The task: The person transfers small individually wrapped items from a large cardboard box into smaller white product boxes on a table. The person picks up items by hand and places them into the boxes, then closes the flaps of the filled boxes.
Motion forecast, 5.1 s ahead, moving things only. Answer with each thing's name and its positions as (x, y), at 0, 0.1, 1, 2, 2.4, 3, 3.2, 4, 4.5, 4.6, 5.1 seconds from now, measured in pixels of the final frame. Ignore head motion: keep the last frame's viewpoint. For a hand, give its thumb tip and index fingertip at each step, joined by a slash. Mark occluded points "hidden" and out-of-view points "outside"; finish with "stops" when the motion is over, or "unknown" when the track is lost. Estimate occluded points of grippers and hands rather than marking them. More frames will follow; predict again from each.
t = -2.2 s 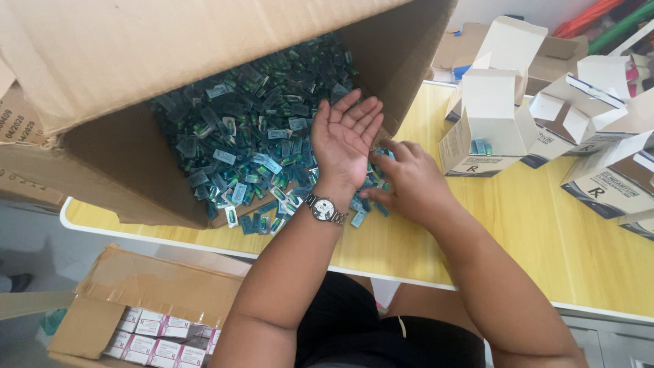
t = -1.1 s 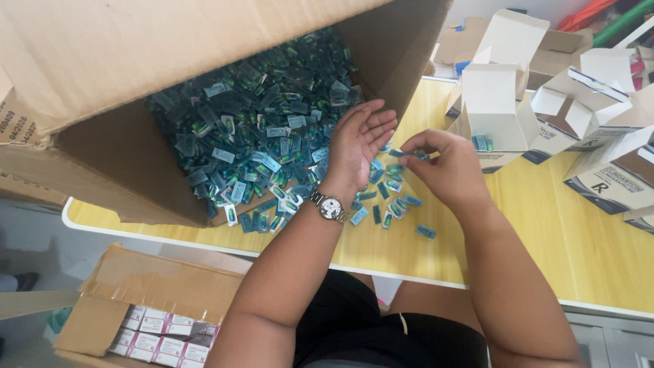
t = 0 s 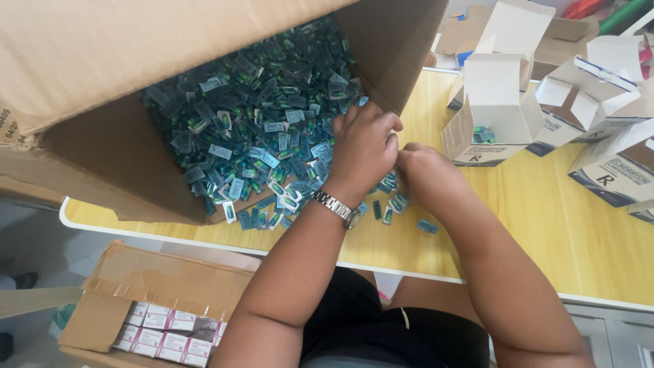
blue capsule packet: (427, 226) (427, 226) (424, 209) hidden hidden hidden hidden hidden hidden hidden hidden
blue capsule packet: hidden hidden hidden (395, 185) (406, 175) hidden hidden hidden hidden hidden hidden
left hand: (392, 138)/(398, 129) (388, 140)/(394, 140) (382, 176)/(390, 174) (386, 151)/(393, 143) (386, 147)/(393, 139) (384, 147)/(391, 139) (384, 148)/(392, 139) (386, 143)/(388, 135) (386, 140)/(389, 134) (387, 140)/(388, 134) (382, 130)/(385, 122)
right hand: (402, 172)/(397, 165) (403, 163)/(398, 157) (419, 219)/(409, 195) (403, 194)/(391, 175) (415, 179)/(405, 171) (458, 157)/(457, 153) (397, 218)/(393, 201) (435, 159)/(443, 142) (396, 194)/(393, 183) (411, 186)/(407, 173) (492, 119)/(484, 109)

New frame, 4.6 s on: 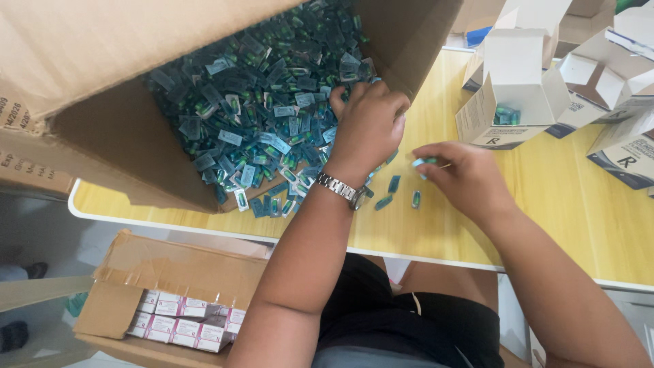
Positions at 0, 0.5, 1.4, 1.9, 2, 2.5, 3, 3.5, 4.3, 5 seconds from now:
small bunch of blue capsule packets: hidden hidden (418, 148) (433, 150) (433, 164) (494, 117) hidden hidden hidden hidden
pair of blue capsule packets: hidden hidden hidden hidden hidden (404, 171) (404, 171) (411, 167) (508, 94) hidden
blue capsule packet: hidden hidden hidden hidden hidden hidden (412, 134) (411, 125) (413, 127) (440, 152)
left hand: (402, 120)/(404, 114) (398, 110)/(401, 101) (408, 118)/(407, 110) (401, 158)/(410, 153) (402, 159)/(407, 154) (417, 147)/(411, 149) (409, 134)/(404, 134) (409, 122)/(405, 125) (410, 125)/(407, 127) (433, 148)/(429, 148)
right hand: (426, 168)/(423, 155) (517, 96)/(508, 85) (422, 153)/(417, 147) (437, 161)/(435, 153) (430, 180)/(436, 165) (486, 144)/(505, 125) (485, 136)/(478, 134) (417, 178)/(412, 169) (501, 113)/(503, 101) (442, 167)/(445, 156)

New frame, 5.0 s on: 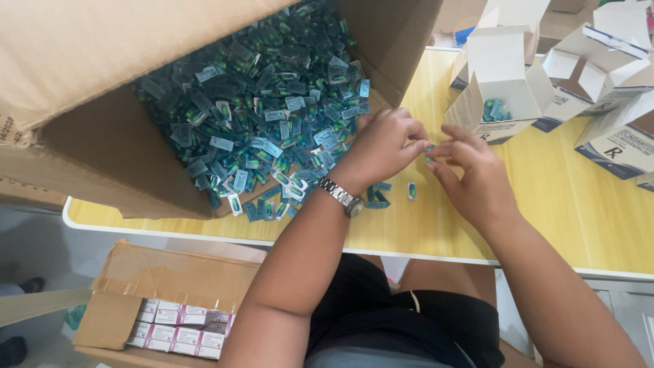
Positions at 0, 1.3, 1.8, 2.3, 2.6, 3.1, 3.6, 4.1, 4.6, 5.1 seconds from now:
dark teal capsule packet: hidden (398, 215) (398, 215) (398, 215) (398, 215) (395, 194) hidden hidden hidden hidden
heap of blue capsule packets: hidden hidden hidden hidden (350, 169) (338, 170) (330, 187) (329, 186) (343, 177) (373, 170)
left hand: (422, 147)/(419, 147) (398, 94)/(397, 88) (399, 93)/(398, 87) (361, 172)/(359, 153) (348, 205)/(353, 189) (357, 210)/(355, 183) (307, 217)/(289, 203) (302, 227)/(269, 202) (343, 215)/(313, 179) (377, 203)/(360, 166)
right hand: (432, 165)/(434, 155) (400, 194)/(392, 185) (490, 113)/(496, 115) (440, 139)/(445, 134) (404, 227)/(387, 192) (397, 196)/(394, 183) unknown

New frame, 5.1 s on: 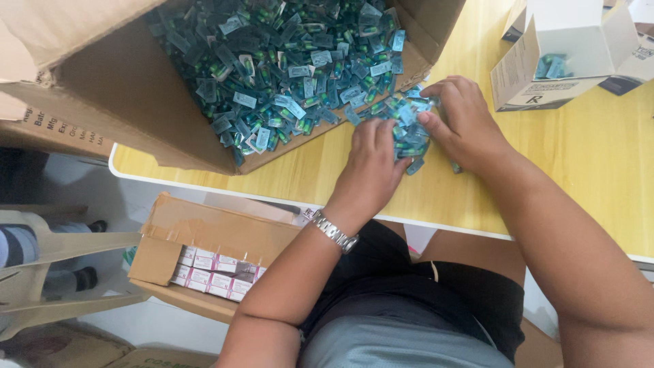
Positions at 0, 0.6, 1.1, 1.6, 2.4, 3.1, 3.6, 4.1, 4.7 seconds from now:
heap of blue capsule packets: (408, 125) (420, 122) (431, 133) (446, 112) (449, 116) (448, 109) stops
small bunch of blue capsule packets: hidden (456, 162) (459, 157) (453, 144) (468, 131) (584, 51) hidden hidden hidden
small bunch of blue capsule packets: hidden hidden hidden hidden hidden hidden (457, 128) (460, 127) (475, 137)
left hand: (409, 163)/(392, 120) (403, 160)/(407, 130) (424, 159)/(426, 136) (432, 144)/(435, 136) (430, 148)/(433, 134) (429, 145)/(428, 134) (428, 143)/(435, 122) (426, 144)/(429, 124) (429, 150)/(436, 137)
right hand: (422, 116)/(426, 93) (457, 175)/(452, 147) (457, 174)/(463, 150) (455, 161)/(452, 139) (472, 137)/(461, 119) (543, 65)/(579, 40) (458, 140)/(454, 123) (464, 137)/(460, 120) (474, 148)/(472, 137)

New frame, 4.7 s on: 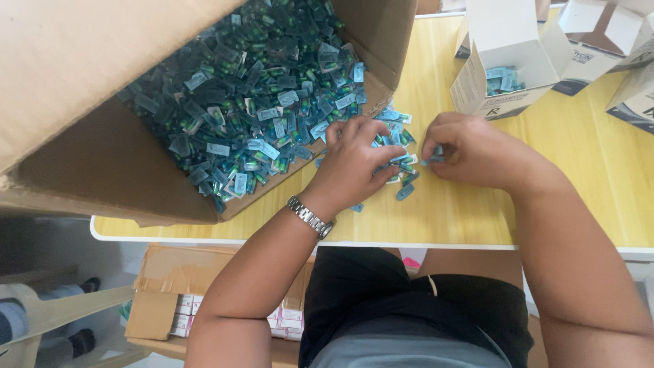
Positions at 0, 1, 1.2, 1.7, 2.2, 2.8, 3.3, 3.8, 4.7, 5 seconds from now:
small bunch of blue capsule packets: hidden (406, 164) (409, 161) (417, 154) (498, 74) hidden hidden hidden hidden hidden
small bunch of blue capsule packets: hidden hidden hidden hidden hidden (398, 149) (409, 132) (498, 74) hidden hidden
left hand: (394, 174)/(398, 161) (393, 174)/(388, 167) (393, 172)/(387, 167) (397, 177)/(387, 167) (396, 170)/(388, 165) (390, 155)/(384, 149) (397, 156)/(396, 138) (388, 155)/(385, 152) (382, 144)/(379, 142) (382, 145)/(379, 142)
right hand: (435, 166)/(430, 157) (408, 176)/(411, 163) (410, 172)/(409, 157) (421, 164)/(413, 151) (498, 87)/(509, 75) (408, 154)/(409, 145) (421, 138)/(421, 128) (484, 96)/(496, 87) (510, 57)/(527, 39) (407, 129)/(406, 102)

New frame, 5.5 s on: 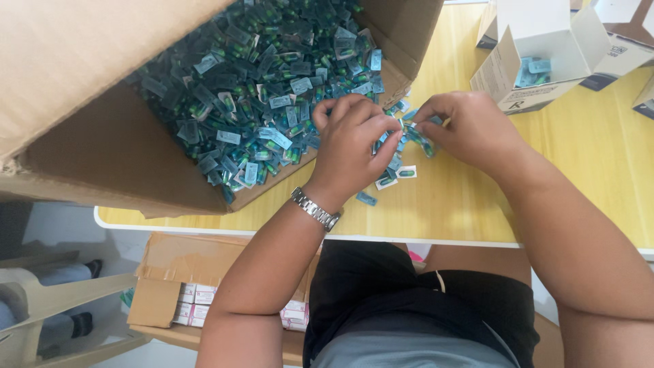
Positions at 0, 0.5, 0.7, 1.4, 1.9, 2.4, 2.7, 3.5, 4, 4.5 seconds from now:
heap of blue capsule packets: (402, 141) (402, 141) (402, 141) (402, 141) (402, 141) (402, 141) (402, 141) (402, 141) (418, 141) (416, 145)
small bunch of blue capsule packets: (412, 125) (412, 118) (463, 68) hidden hidden hidden hidden hidden hidden hidden
small bunch of blue capsule packets: hidden hidden (426, 130) (417, 129) (510, 65) hidden hidden hidden hidden hidden
pair of blue capsule packets: hidden hidden hidden (424, 150) (424, 150) (424, 150) (418, 146) (562, 34) hidden hidden
dark teal capsule packet: hidden hidden (464, 152) (464, 152) (464, 152) (464, 152) (464, 152) (464, 152) (462, 153) (419, 157)
left hand: (399, 136)/(396, 133) (399, 135)/(395, 133) (400, 136)/(395, 134) (399, 133)/(395, 133) (398, 133)/(396, 132) (397, 134)/(394, 133) (397, 134)/(394, 132) (402, 145)/(398, 139) (408, 185)/(399, 173) (383, 150)/(388, 152)
right hand: (422, 128)/(418, 118) (417, 120)/(416, 113) (476, 85)/(478, 83) (424, 135)/(419, 126) (518, 74)/(511, 65) (489, 92)/(497, 80) (414, 162)/(415, 140) (548, 54)/(561, 43) (469, 154)/(463, 143) (418, 178)/(412, 159)

